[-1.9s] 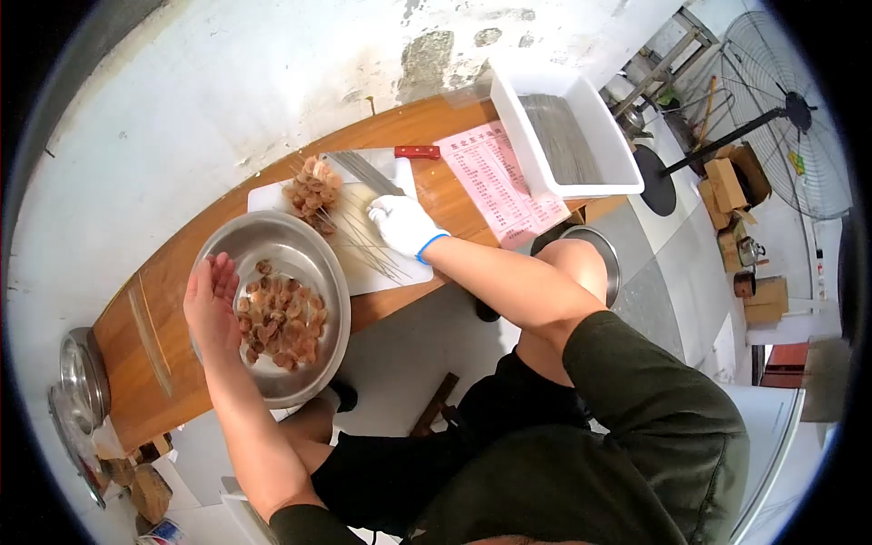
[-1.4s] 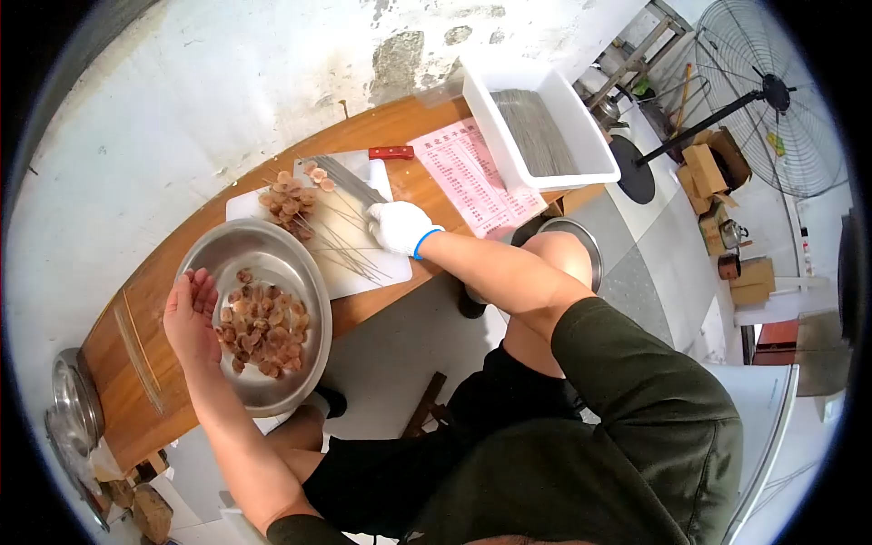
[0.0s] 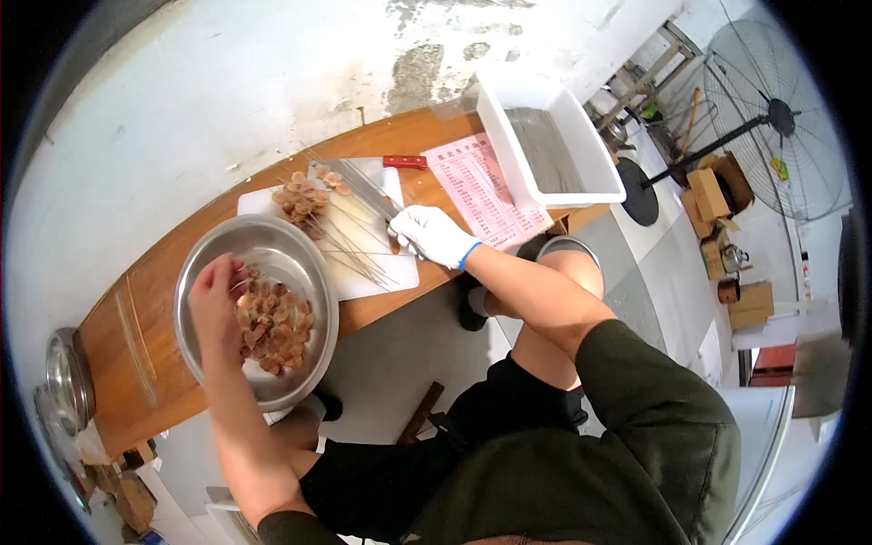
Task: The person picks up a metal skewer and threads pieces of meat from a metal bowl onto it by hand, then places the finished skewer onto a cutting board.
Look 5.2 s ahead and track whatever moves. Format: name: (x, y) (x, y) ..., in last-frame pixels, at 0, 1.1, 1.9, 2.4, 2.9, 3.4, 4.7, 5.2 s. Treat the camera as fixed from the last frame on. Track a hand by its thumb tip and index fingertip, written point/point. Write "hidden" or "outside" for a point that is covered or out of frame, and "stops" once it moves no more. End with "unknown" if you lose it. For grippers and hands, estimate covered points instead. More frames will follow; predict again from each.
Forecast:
thin metal skewer: (371, 199) (285, 261) (233, 279) (232, 279) (273, 204) (317, 213) (357, 389) (355, 388)
thin metal skewer: (373, 199) (289, 255) (400, 189) (423, 207) stops
left hand: (223, 259)/(232, 257) (269, 253)/(279, 253) (188, 268)/(195, 265) (205, 275)/(214, 267) (203, 298)/(211, 307) (264, 337)/(254, 332) (247, 380)/(249, 357) (245, 378)/(246, 358)
right hand: (396, 225)/(398, 237) (360, 292)/(362, 308) (407, 206)/(410, 200) (311, 301)/(293, 294) (363, 258)/(345, 261) (396, 256)/(382, 258) (449, 401)/(432, 389) (447, 398)/(431, 387)

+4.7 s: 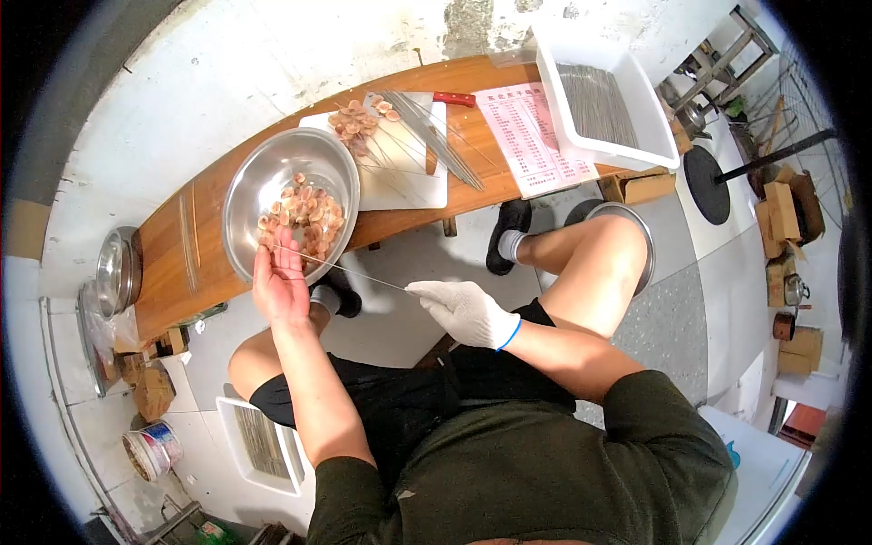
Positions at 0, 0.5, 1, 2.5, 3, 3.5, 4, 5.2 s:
left hand: (258, 248)/(267, 232) (258, 247)/(265, 233) (260, 244)/(266, 232) (264, 238)/(271, 226) (267, 236)/(274, 224) stops

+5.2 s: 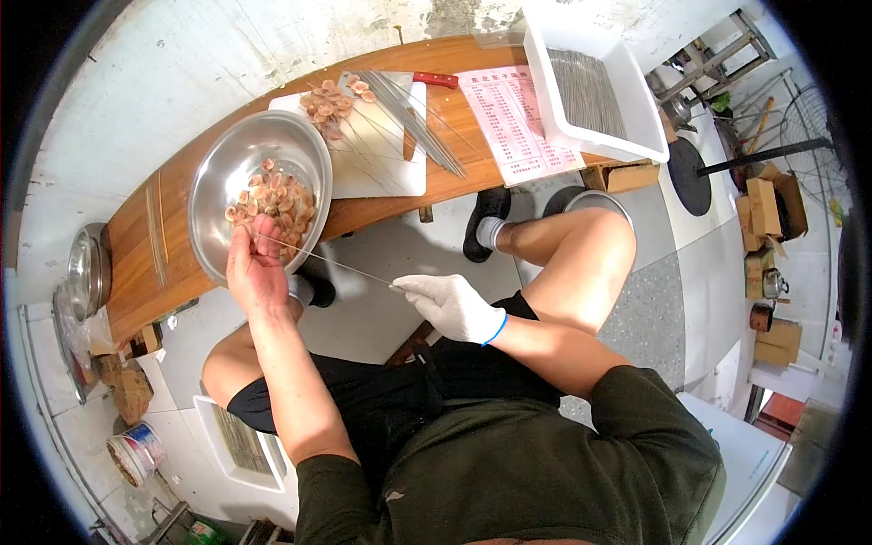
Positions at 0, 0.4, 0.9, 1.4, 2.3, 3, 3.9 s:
thin metal skewer: (323, 258) (323, 261) (328, 256) (354, 277) (359, 280) (367, 281) (371, 280)
round meat slice: (247, 228) (251, 224) (255, 224) (282, 237) (294, 242) (303, 244) (314, 244)
left hand: (237, 231)/(247, 223) (241, 228)/(254, 222) (246, 226)/(257, 217) (274, 237)/(287, 230) (284, 243)/(299, 237) (294, 243)/(311, 239) (306, 244)/(321, 239)
right hand: (413, 299)/(400, 284) (416, 302)/(399, 290) (413, 293)/(406, 291) (427, 314)/(437, 335) (430, 318)/(443, 339) stops

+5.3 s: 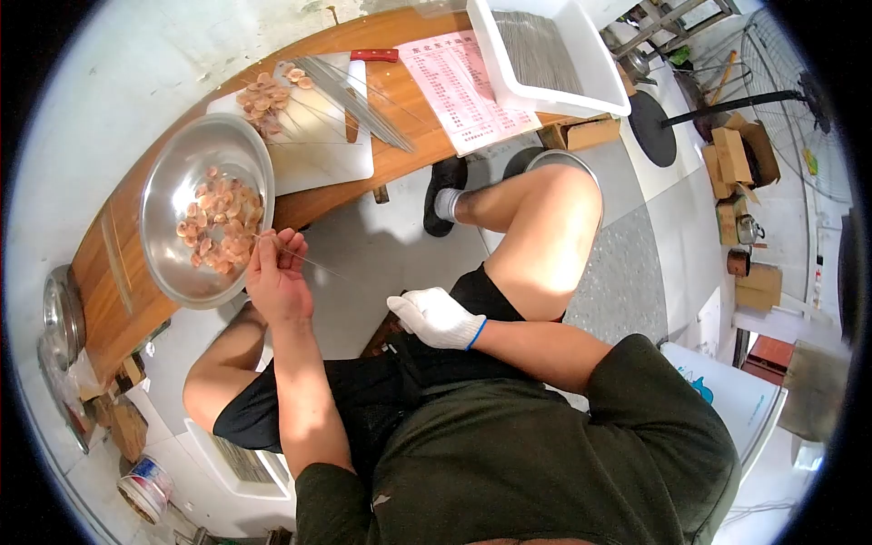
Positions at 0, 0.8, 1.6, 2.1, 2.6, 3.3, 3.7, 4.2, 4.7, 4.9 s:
thin metal skewer: (326, 268) (328, 268) (333, 252) (324, 217) (316, 208) (316, 218) (310, 217) (292, 256) (292, 273) (294, 273)
round meat slice: (270, 240) (288, 246) (316, 240) (331, 224) (324, 217) (321, 223) (313, 220) (287, 253) (294, 272) (294, 272)
round meat slice: hidden hidden hidden hidden hidden (223, 234) (206, 225) (208, 233) (206, 248) (208, 247)
left hand: (261, 240)/(272, 231) (282, 245)/(292, 238) (309, 243)/(319, 231) (164, 241)/(170, 241) (185, 228)/(181, 226) (228, 236)/(222, 233) (202, 221)/(207, 218) (200, 243)/(207, 228) (203, 254)/(211, 245) (204, 253)/(211, 244)
right hand: (394, 300)/(412, 323) (394, 304)/(412, 322) (387, 283)/(401, 309) (388, 269)/(402, 298) (379, 254)/(392, 285) (378, 261)/(393, 290) (378, 265)/(384, 290) (369, 286)/(376, 301) (372, 295)/(393, 314) (373, 295)/(394, 312)

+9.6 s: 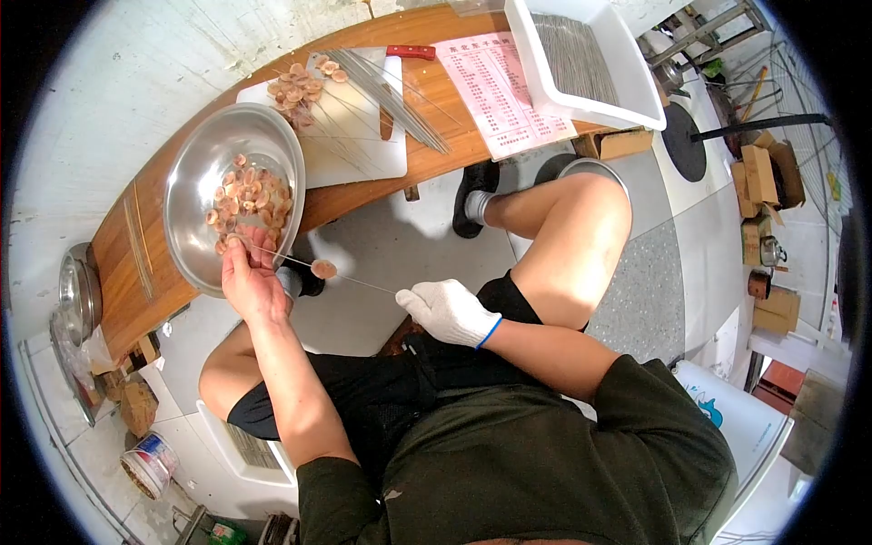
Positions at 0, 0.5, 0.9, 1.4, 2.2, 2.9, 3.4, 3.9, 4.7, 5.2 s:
round meat slice: (234, 240) (237, 240) (238, 239) (237, 240) (247, 239) (254, 237) stops
left hand: (231, 242)/(240, 230) (233, 240)/(245, 233) (236, 240)/(247, 232) (234, 242)/(244, 230) (243, 241)/(255, 233) (249, 241)/(259, 231) (251, 241)/(261, 232) (245, 238)/(259, 230) (252, 236)/(266, 232) (253, 236)/(270, 233)

